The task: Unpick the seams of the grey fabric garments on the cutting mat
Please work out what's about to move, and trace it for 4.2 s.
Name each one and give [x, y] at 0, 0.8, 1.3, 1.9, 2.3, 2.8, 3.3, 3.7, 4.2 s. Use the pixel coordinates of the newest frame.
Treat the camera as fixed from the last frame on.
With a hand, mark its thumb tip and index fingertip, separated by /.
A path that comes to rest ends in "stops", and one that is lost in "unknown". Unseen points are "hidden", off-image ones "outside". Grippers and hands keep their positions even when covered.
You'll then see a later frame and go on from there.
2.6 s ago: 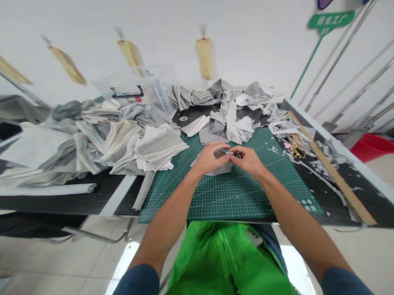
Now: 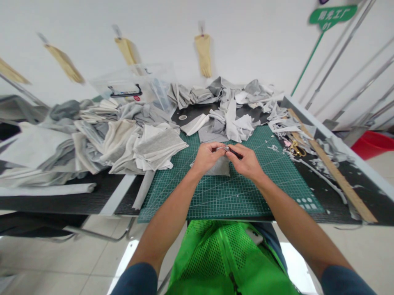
small grey fabric piece: [220, 166] [220, 166] [220, 165] [217, 158] [210, 157] [216, 161] [220, 162] [217, 164] [216, 163]
small dark thread snips: [235, 152] [235, 153] [234, 145] [237, 153] [238, 153] [240, 152] [250, 142] [238, 154] [243, 150]
left hand: [227, 150]/[228, 149] [228, 150]/[228, 149] [228, 149]/[227, 151] [216, 138]/[215, 143] [197, 132]/[195, 136] [208, 151]/[213, 139] [218, 154]/[214, 155] [215, 151]/[206, 149] [211, 152]/[209, 143]
right hand: [227, 154]/[224, 154] [226, 153]/[225, 156] [235, 146]/[229, 150] [227, 158]/[227, 154] [228, 158]/[230, 158] [228, 154]/[229, 154] [242, 138]/[239, 149] [226, 158]/[227, 158] [233, 154]/[235, 152]

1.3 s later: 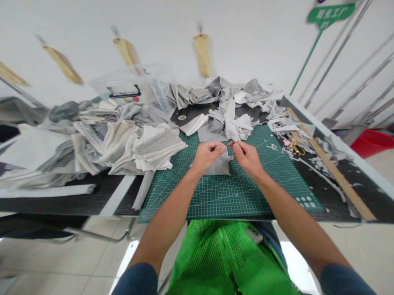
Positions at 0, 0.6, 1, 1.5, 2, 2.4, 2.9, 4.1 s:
small grey fabric piece: [219, 165] [216, 158] [209, 156] [215, 160] [219, 161] [217, 164] [216, 163] [223, 169]
small dark thread snips: [233, 144] [236, 153] [237, 153] [239, 151] [249, 141] [237, 154] [242, 149] [240, 152]
left hand: [227, 148]/[226, 150] [215, 138]/[214, 142] [196, 132]/[194, 136] [207, 151]/[212, 138] [217, 154]/[213, 155] [214, 151]/[205, 148] [210, 151]/[208, 142] [225, 153]/[226, 151]
right hand: [233, 145]/[228, 150] [227, 158]/[226, 154] [227, 157]/[229, 157] [227, 153]/[228, 154] [241, 137]/[238, 148] [225, 157]/[227, 157] [232, 153]/[234, 151] [227, 152]/[227, 154]

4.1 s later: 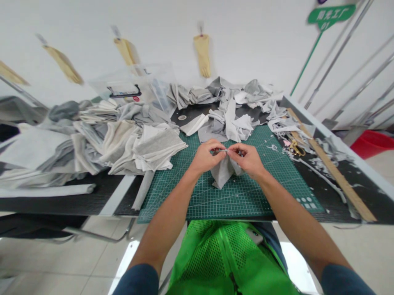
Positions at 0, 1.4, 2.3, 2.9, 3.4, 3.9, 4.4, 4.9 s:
small grey fabric piece: [223, 170] [219, 169] [220, 164] [217, 161] [214, 152] [218, 149] [224, 155] [203, 158]
small dark thread snips: [240, 152] [235, 151] [238, 150] [246, 143] [242, 151] [246, 146] [249, 136] [210, 150]
left hand: [226, 154]/[227, 152] [226, 150]/[225, 149] [221, 142]/[218, 145] [198, 133]/[203, 132] [199, 132]/[201, 136] [204, 141]/[204, 132] [206, 144]/[204, 149] [204, 154]/[201, 144]
right hand: [227, 153]/[228, 154] [230, 153]/[225, 148] [229, 153]/[227, 150] [240, 140]/[242, 147] [233, 146]/[237, 148] [240, 147]/[239, 145] [239, 138]/[242, 142] [202, 142]/[204, 147]

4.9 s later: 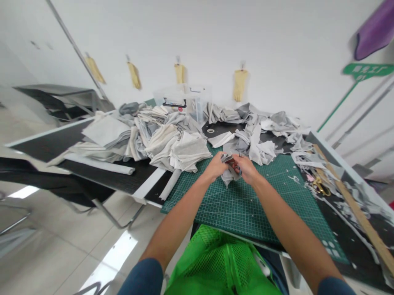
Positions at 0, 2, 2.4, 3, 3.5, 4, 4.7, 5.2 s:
small grey fabric piece: [230, 170] [194, 149] stops
light grey fabric piece with white seam: [221, 139] [228, 141] [248, 169] [247, 172] [243, 178] [245, 183] stops
small dark thread snips: [236, 165] [246, 154] [258, 172] hidden hidden [260, 169] [264, 169] [264, 169]
left hand: [230, 166]/[229, 158] [231, 148]/[231, 146] [249, 169]/[250, 169] [242, 165]/[240, 158] [238, 163]/[237, 158] [247, 170]/[243, 165] [247, 170]/[241, 157] [240, 160]/[240, 156]
right hand: [231, 156]/[231, 161] [237, 154]/[239, 155] [250, 158]/[249, 164] [258, 171]/[257, 166] [267, 169]/[268, 165] [249, 168]/[251, 171] [252, 167]/[258, 172] [254, 168]/[254, 168]

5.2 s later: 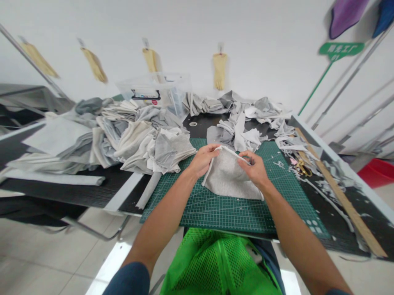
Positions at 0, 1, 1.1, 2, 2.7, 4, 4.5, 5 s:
small dark thread snips: [248, 160] [245, 165] [245, 165] [236, 160] [236, 161] [242, 159] [242, 159] [239, 162]
left hand: [222, 153]/[222, 149] [224, 157]/[218, 155] [223, 155]/[218, 152] [224, 162]/[222, 150] [228, 158]/[220, 153] [232, 157]/[232, 158] [231, 159]/[230, 163] [230, 161]/[231, 163]
right hand: [237, 161]/[238, 161] [238, 168]/[235, 166] [238, 168]/[234, 166] [227, 160]/[227, 162] [229, 164]/[229, 164] [232, 156]/[230, 155] [232, 158]/[230, 157] [229, 161]/[228, 158]

